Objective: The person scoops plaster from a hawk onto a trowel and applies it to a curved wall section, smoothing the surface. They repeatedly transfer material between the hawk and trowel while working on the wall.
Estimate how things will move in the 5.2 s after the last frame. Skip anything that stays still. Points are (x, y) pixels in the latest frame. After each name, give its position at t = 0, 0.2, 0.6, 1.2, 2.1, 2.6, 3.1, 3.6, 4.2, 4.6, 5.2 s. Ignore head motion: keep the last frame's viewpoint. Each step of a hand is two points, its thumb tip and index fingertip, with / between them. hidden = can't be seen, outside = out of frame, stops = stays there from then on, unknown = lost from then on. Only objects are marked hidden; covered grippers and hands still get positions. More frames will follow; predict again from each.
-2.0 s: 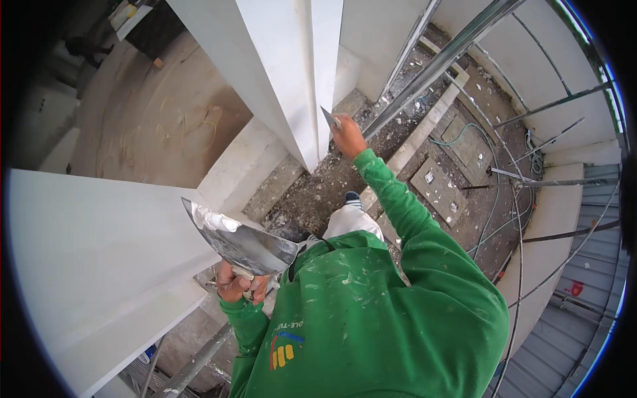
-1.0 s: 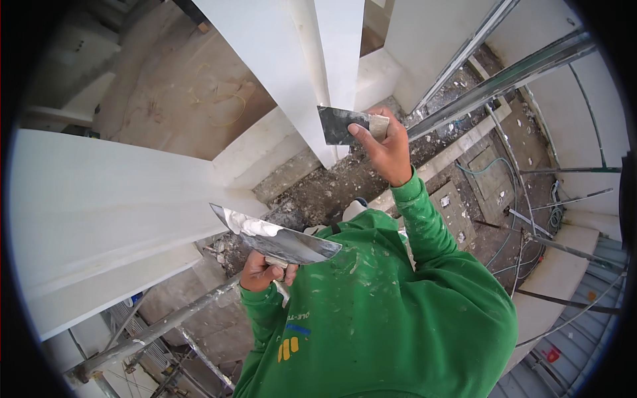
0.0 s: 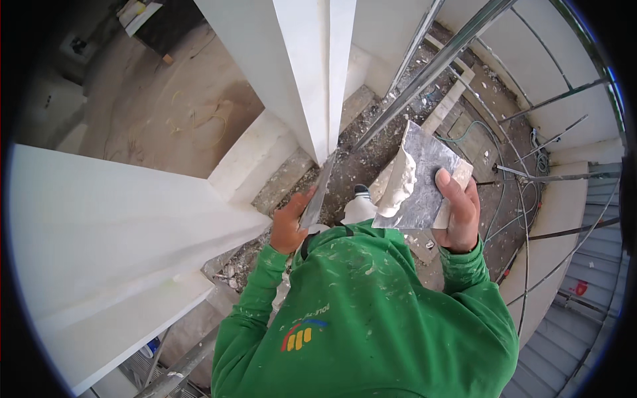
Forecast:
wide metal putty knife with handle: (317, 195) (343, 206) (324, 199) (206, 183) (241, 233) (240, 233) (243, 233) (245, 232) (248, 231) (245, 231) (262, 231)
small rectangular plaster scraper: (423, 181) (447, 204) (413, 164) (364, 126) (322, 97) (323, 106) (320, 96) (326, 101) (287, 122) (327, 100) (288, 139)
left hand: (315, 212)/(321, 192) (319, 240)/(327, 240) (307, 237)/(324, 222) (256, 216)/(252, 212) (261, 259)/(260, 265) (260, 258)/(260, 264) (263, 259)/(261, 261) (262, 259)/(261, 263) (265, 258)/(265, 265) (263, 256)/(264, 264) (265, 254)/(274, 248)
right hand: (438, 176)/(420, 161) (441, 233)/(437, 200) (423, 188)/(407, 164) (373, 135)/(360, 120) (319, 104)/(328, 88) (319, 116)/(325, 101) (318, 105)/(321, 91) (325, 108)/(329, 96) (286, 137)/(293, 112) (324, 111)/(330, 96) (291, 153)/(286, 132)

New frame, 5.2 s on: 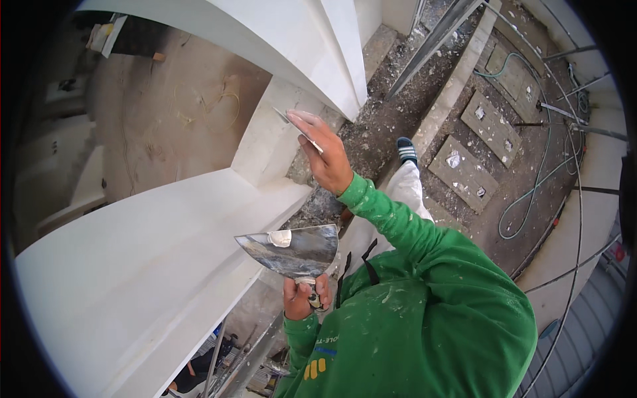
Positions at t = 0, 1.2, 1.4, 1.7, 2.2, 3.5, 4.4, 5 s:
wide metal putty knife with handle: (293, 251) (310, 245) (319, 236) (315, 223) (305, 195) (278, 227) (272, 227) (279, 224)
small rectangular plaster scraper: (297, 129) (309, 137) (344, 234) (408, 173) (490, 199) (342, 70) (338, 87) (335, 64)
left hand: (300, 281)/(310, 265) (310, 281)/(318, 252) (302, 266)/(322, 251) (329, 261)/(334, 237) (339, 238)/(341, 238) (305, 254)/(300, 244) (301, 253)/(298, 249) (305, 250)/(303, 245)
right hand: (306, 145)/(291, 121) (315, 148)/(303, 126) (357, 236)/(330, 230) (412, 194)/(392, 166) (498, 236)/(470, 180) (344, 78)/(344, 61) (336, 99)/(337, 81) (332, 76)/(336, 56)

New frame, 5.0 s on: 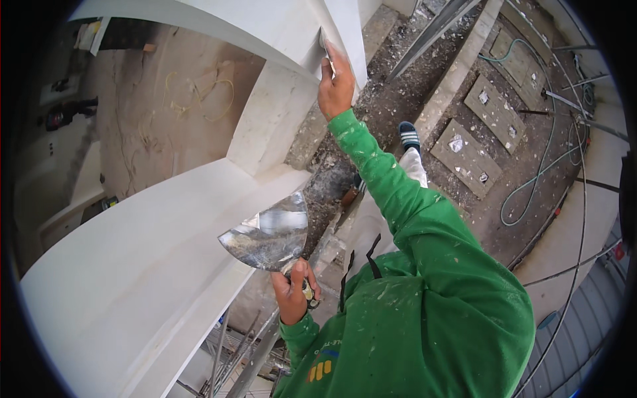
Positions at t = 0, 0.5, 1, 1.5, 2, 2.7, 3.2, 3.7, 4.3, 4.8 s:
wide metal putty knife with handle: (270, 235) (294, 235) (280, 254) (281, 255) (277, 255) (308, 258) (332, 205) (325, 233) (315, 240) (315, 235)
small rectangular plaster scraper: (326, 52) (325, 168) (340, 55) (282, 124) (322, 49) (350, 231) (405, 242) (339, 62) (314, 74) (335, 58)
left hand: (298, 263)/(296, 255) (290, 275)/(304, 254) (284, 291)/(279, 255) (287, 293)/(286, 265) (285, 291)/(282, 260) (297, 295)/(312, 261) (317, 223)/(317, 201) (331, 252)/(323, 246) (324, 257)/(320, 256) (323, 254)/(319, 251)
right hand: (324, 65)/(327, 43) (329, 181)/(304, 160) (342, 71)/(338, 47) (300, 126)/(291, 103) (323, 64)/(327, 41) (394, 226)/(341, 233) (412, 221)/(388, 202) (341, 72)/(341, 55) (314, 93)/(315, 66) (335, 73)/(335, 50)

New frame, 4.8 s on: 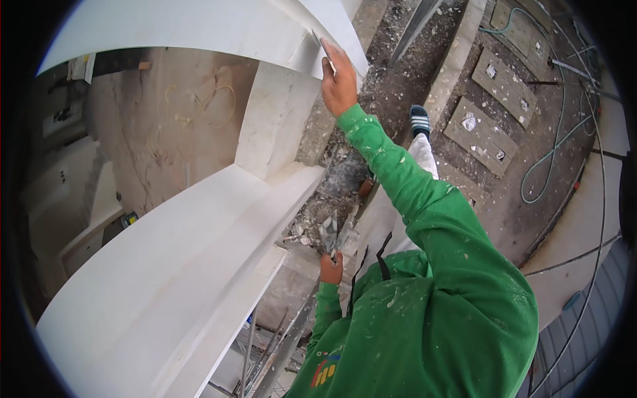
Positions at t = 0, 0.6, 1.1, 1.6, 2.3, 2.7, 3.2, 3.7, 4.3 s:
wide metal putty knife with handle: (330, 234) (329, 233) (332, 235) (314, 230) (302, 258) (295, 249) (296, 248) (327, 259) (348, 196)
small rectangular plaster scraper: (323, 50) (313, 87) (311, 63) (328, 216) (313, 50) (320, 92) (303, 89) (331, 263) (440, 240)
left hand: (340, 253)/(336, 249) (339, 249)/(335, 251) (343, 254)/(340, 255) (308, 258)/(327, 256) (315, 292)/(311, 264) (310, 285)/(308, 268) (310, 284)/(315, 270) (311, 291)/(325, 271) (339, 225)/(333, 198)
right hand: (326, 66)/(322, 42) (319, 102)/(310, 77) (314, 81)/(311, 56) (346, 220)/(303, 210) (315, 68)/(313, 41) (323, 103)/(318, 80) (309, 107)/(300, 83) (385, 254)/(313, 267) (445, 220)/(412, 189)

